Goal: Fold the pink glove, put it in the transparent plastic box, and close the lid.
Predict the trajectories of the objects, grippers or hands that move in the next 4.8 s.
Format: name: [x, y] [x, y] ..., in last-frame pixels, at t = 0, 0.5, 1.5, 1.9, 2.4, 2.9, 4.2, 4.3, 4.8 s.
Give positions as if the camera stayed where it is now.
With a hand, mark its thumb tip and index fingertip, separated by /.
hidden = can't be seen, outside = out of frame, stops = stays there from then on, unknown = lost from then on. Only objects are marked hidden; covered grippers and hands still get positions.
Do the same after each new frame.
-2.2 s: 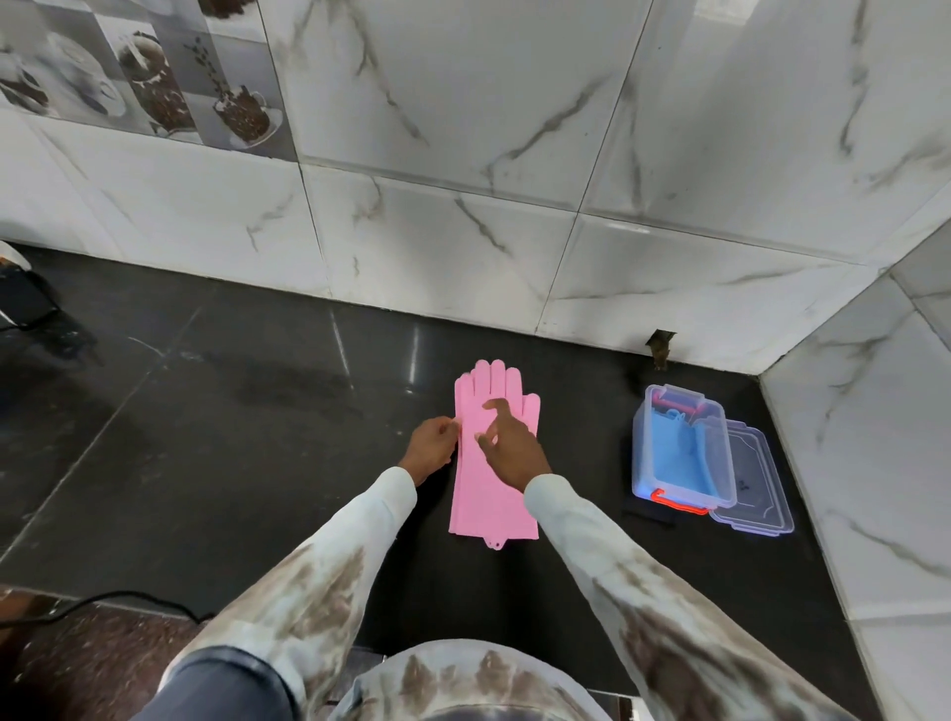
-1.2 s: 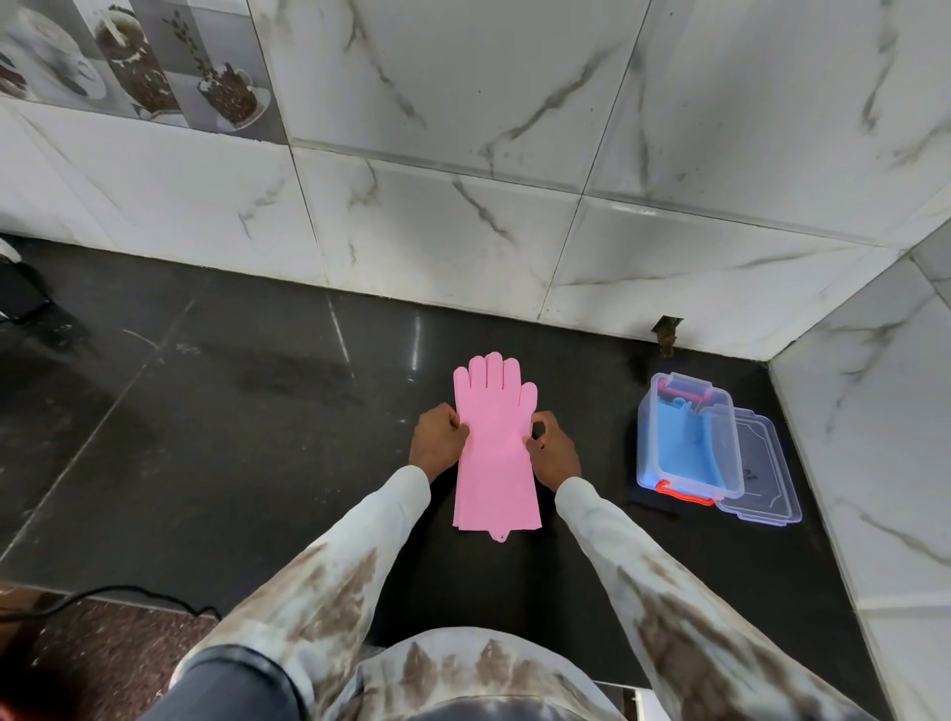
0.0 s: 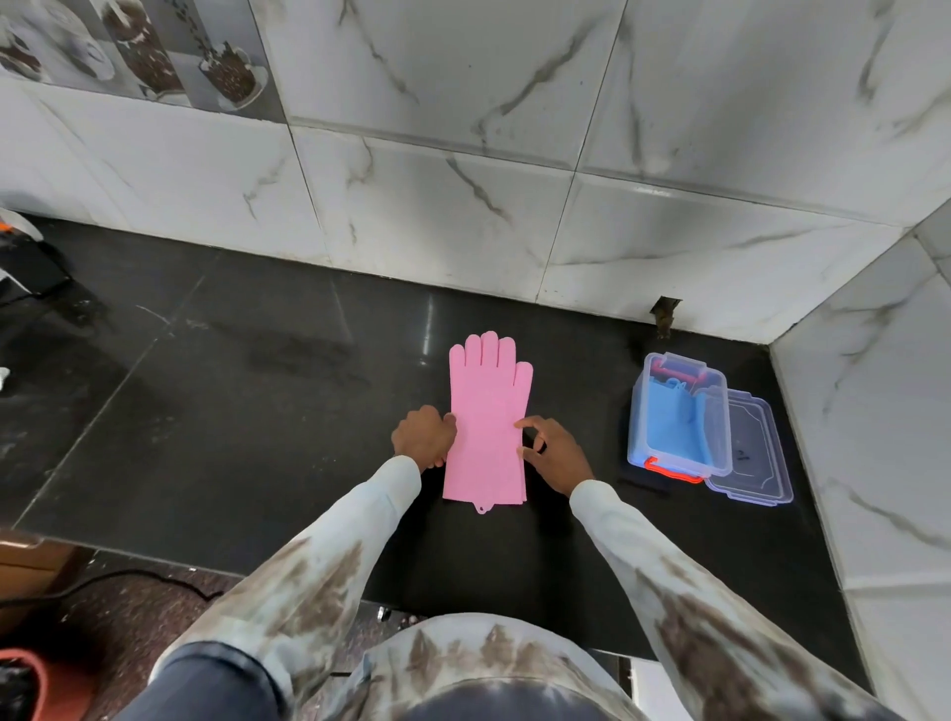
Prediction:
pink rubber glove: [487, 424] [493, 425] [497, 425] [499, 424] [494, 414] [488, 405] [479, 376] [481, 375] [591, 273]
left hand: [448, 416]/[442, 445] [450, 435]/[449, 422] [466, 473]/[472, 426] [463, 461]/[484, 439] [476, 412]/[471, 422] [455, 394]/[446, 393] [463, 353]/[439, 349] [473, 350]/[453, 355] [601, 244]/[595, 241]
right hand: [525, 448]/[520, 428] [528, 434]/[524, 423] [527, 446]/[534, 423] [553, 443]/[531, 435] [517, 477]/[519, 434] [514, 412]/[515, 414] [499, 381]/[507, 385] [502, 379]/[509, 382] [621, 241]/[623, 266]

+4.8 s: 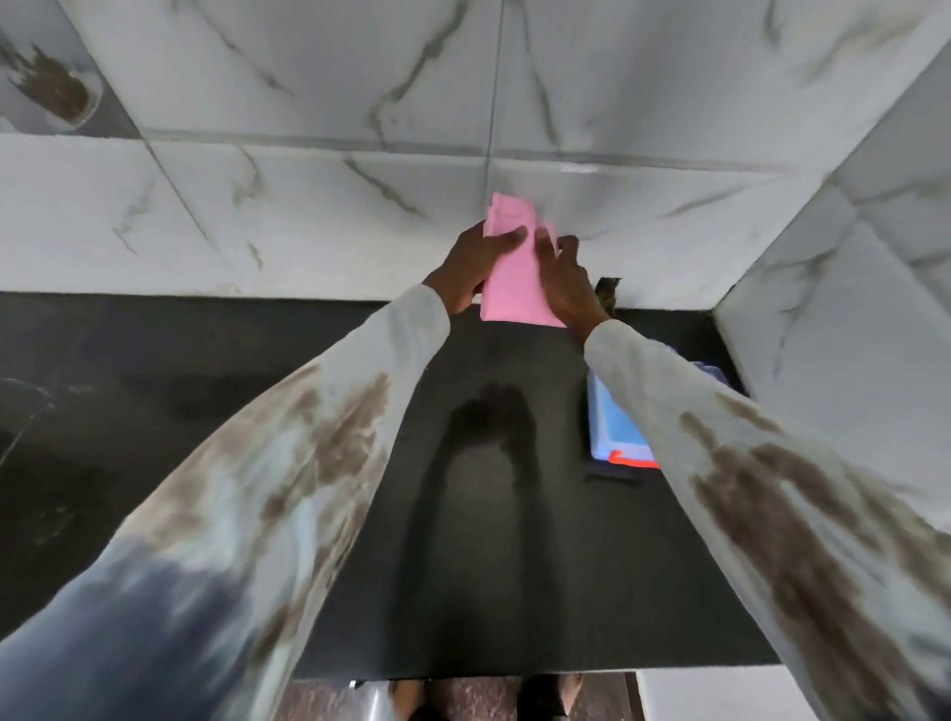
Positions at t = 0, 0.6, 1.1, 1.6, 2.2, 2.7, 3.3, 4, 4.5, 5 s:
pink rubber glove: [519, 268] [649, 351] [652, 385] [653, 392] [634, 391] [668, 410] [672, 414] [664, 407] [654, 409] [654, 409]
transparent plastic lid: [713, 373] [713, 373] [713, 373] [713, 373] [713, 373] [713, 373] [699, 416] [692, 346] [625, 370] [632, 398]
transparent plastic box with red latches: [624, 422] [624, 422] [624, 422] [624, 422] [624, 422] [624, 422] [624, 422] [634, 405] [624, 409] [633, 406]
left hand: [523, 236]/[518, 233] [643, 321]/[601, 311] [640, 382]/[645, 333] [637, 404]/[635, 353] [648, 426]/[633, 363] [661, 388]/[643, 340] [665, 401]/[654, 368] [660, 370]/[639, 370] [611, 356]/[625, 364] [616, 364]/[603, 361]
right hand: [543, 230]/[551, 255] [694, 344]/[688, 328] [672, 379]/[671, 358] [668, 393]/[675, 373] [631, 427]/[642, 371] [710, 384]/[710, 341] [722, 438]/[756, 416] [700, 364]/[732, 334] [661, 355]/[680, 332] [694, 378]/[698, 371]

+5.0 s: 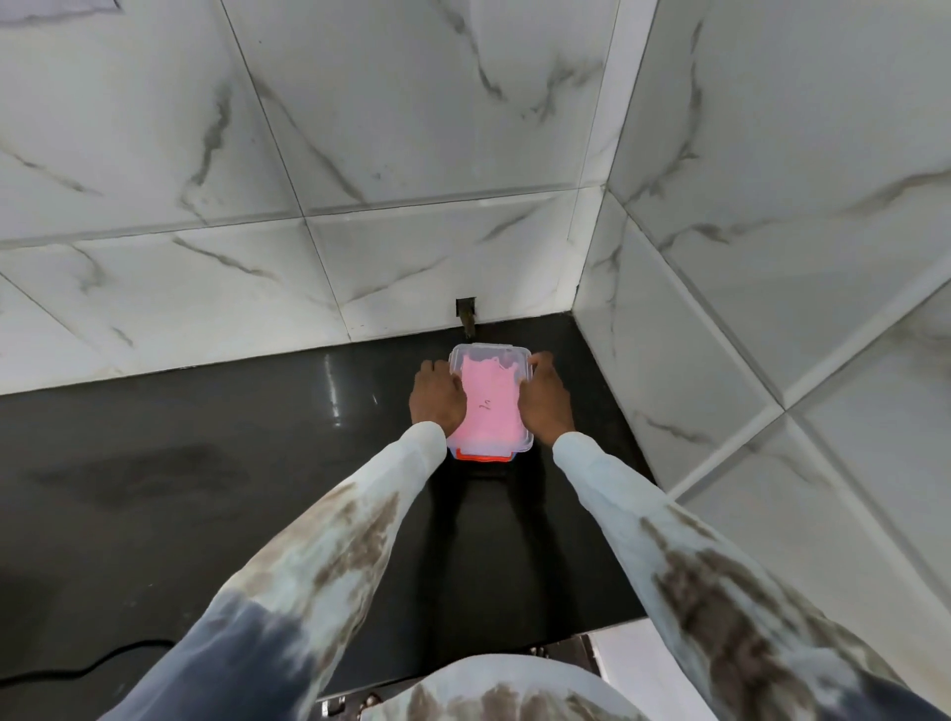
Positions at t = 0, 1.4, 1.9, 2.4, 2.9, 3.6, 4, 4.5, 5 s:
transparent plastic lid: [489, 401] [491, 396] [497, 405] [507, 404] [505, 404] [505, 388] stops
left hand: [453, 374]/[450, 374] [468, 391]/[457, 362] [467, 393]/[457, 366] [466, 394]/[456, 363] [475, 393]/[456, 363] [483, 347]/[478, 365] [484, 342]/[477, 368] [483, 339]/[478, 367] [476, 328]/[472, 343]
right hand: [521, 375]/[528, 367] [509, 408]/[505, 380] [519, 455]/[512, 401] [511, 464]/[513, 402] [512, 409]/[517, 392] [488, 341]/[504, 364] [492, 334]/[504, 363] [492, 333]/[499, 364] [494, 339]/[499, 340]

